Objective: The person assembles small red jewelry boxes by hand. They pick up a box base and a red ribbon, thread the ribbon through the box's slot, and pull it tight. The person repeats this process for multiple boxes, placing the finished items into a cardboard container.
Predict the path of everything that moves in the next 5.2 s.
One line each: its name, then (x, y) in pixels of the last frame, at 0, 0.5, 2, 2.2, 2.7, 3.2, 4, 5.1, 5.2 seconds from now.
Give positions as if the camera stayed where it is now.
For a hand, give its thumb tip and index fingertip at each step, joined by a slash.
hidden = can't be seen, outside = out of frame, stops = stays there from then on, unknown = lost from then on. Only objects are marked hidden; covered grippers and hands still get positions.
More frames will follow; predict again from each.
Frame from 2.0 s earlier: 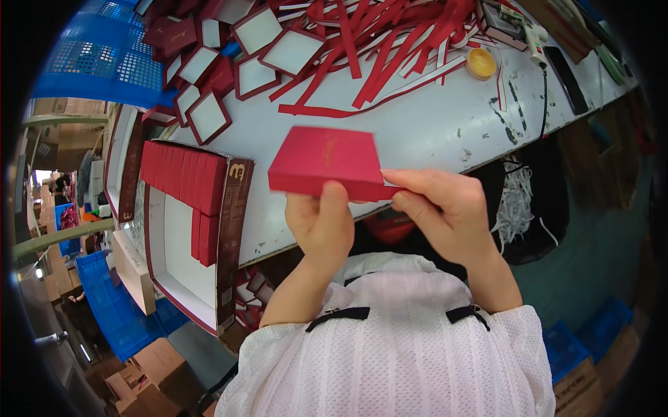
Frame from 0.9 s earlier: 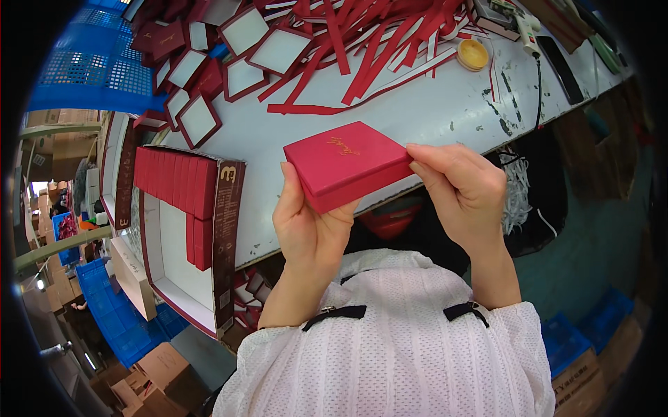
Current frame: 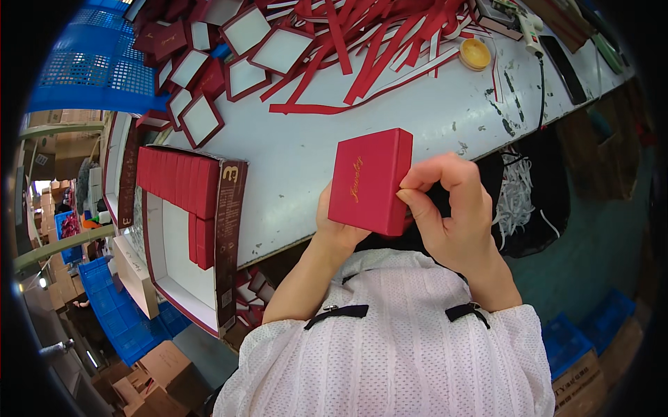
red jewelry box with gold lettering: (371, 180) (364, 179) (186, 236) stops
red ribbon strip: (357, 105) (357, 105) (315, 169) (339, 148) (394, 201) (415, 189) (426, 187) (450, 190) (507, 180)
left hand: (348, 183)/(383, 158) (315, 170)/(338, 150) (293, 194)/(298, 197) (331, 169)/(343, 183) (371, 196)/(376, 192) (366, 189)/(378, 197) (410, 202)/(406, 203) (421, 242)/(433, 223) (389, 162)/(376, 114)
right hand: (401, 196)/(421, 162) (400, 174)/(392, 188) (328, 190)/(314, 184) (365, 203)/(355, 197) (368, 204)/(364, 193) (423, 216)/(417, 223) (423, 192)/(420, 187) (446, 197)/(446, 179) (505, 180)/(489, 185)

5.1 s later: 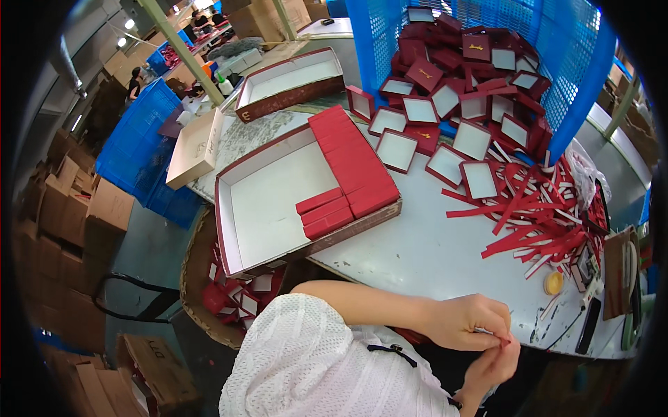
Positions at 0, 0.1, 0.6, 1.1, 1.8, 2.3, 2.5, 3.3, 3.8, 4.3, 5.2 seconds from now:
red jewelry box with gold lettering: (396, 150) (396, 150) (404, 154) (502, 237) (492, 288) (487, 295) (488, 296) (476, 289) (467, 284) (478, 294) (490, 276)
red ribbon strip: (499, 339) (519, 357) (519, 396) (503, 326) (528, 317) (476, 325) (478, 326) (472, 325) (482, 307) (478, 309) (487, 306)
left hand: (490, 347)/(502, 343) (501, 303)/(517, 280) (430, 173)/(430, 167) (467, 211)/(468, 204) (468, 296)/(483, 289) (465, 318)/(488, 305) (471, 319)/(487, 309) (462, 287)/(474, 280) (448, 266)/(466, 266) (448, 263)/(467, 266) (477, 263)/(488, 262)
right hand: (496, 340)/(500, 332) (524, 353)/(514, 351) (552, 391)/(535, 387) (497, 323)/(485, 324) (513, 319)/(513, 316) (476, 338)/(478, 350) (476, 340)/(478, 350) (480, 344)/(482, 326) (500, 316)/(504, 303) (497, 319)/(498, 306) (499, 327)/(503, 317)

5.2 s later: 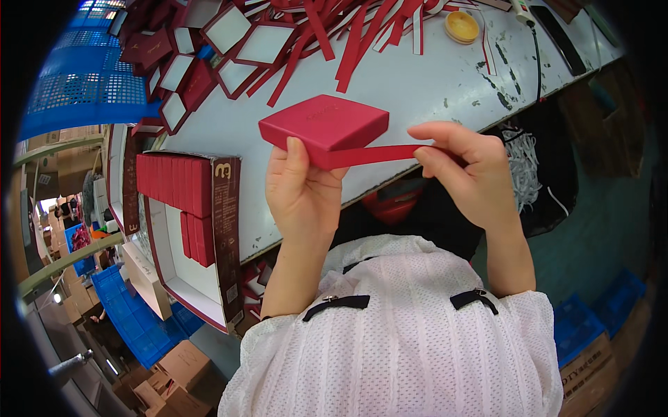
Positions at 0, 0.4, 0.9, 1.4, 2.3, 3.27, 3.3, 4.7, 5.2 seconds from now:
red jewelry box with gold lettering: (324, 128) (345, 142) (350, 137) (340, 140) (368, 148) (351, 184) (349, 185) (191, 225) (189, 222)
red ribbon strip: (371, 155) (367, 158) (393, 165) (381, 163) (420, 179) hidden hidden hidden hidden
left hand: (286, 142)/(306, 118) (282, 157)/(295, 135) (338, 140)/(357, 127) (300, 141)/(327, 125) (323, 142)/(357, 130) (350, 182)/(341, 170) (352, 182)/(344, 173) (187, 222)/(199, 224) (189, 221)/(201, 219)
right hand: (427, 153)/(418, 136) (423, 142)/(406, 121) (404, 169)/(399, 146) (426, 159)/(424, 144) (435, 155)/(442, 132) (358, 147)/(349, 138) (359, 133)/(349, 121) (363, 111)/(355, 97) (370, 99)/(353, 82)

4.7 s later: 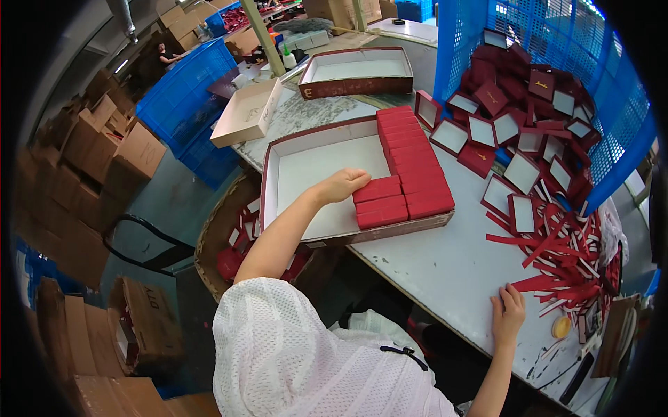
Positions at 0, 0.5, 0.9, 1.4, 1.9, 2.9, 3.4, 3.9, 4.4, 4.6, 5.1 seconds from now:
red ribbon strip: (534, 283) (534, 283) (529, 287) (532, 286) (537, 289) (483, 322) (498, 370) (490, 345) (476, 351) (484, 346) (467, 334)
left hand: (371, 179)/(369, 191) (373, 181)/(375, 191) (303, 110)/(298, 107) (282, 96)/(268, 91) (277, 97)/(270, 93) (483, 298)/(477, 306) (481, 312)/(478, 319) (336, 94)/(326, 82) (281, 96)/(260, 89) (362, 98)/(355, 84) (478, 327)/(473, 332)
right hand: (497, 300)/(505, 291) (505, 300)/(513, 286) (510, 302)/(512, 291) (512, 300)/(513, 295) (524, 287)/(525, 283) (475, 345)/(485, 328) (498, 358)/(512, 346) (499, 339)/(499, 333) (486, 346)/(486, 338) (495, 339)/(496, 332) (480, 332)/(483, 329)

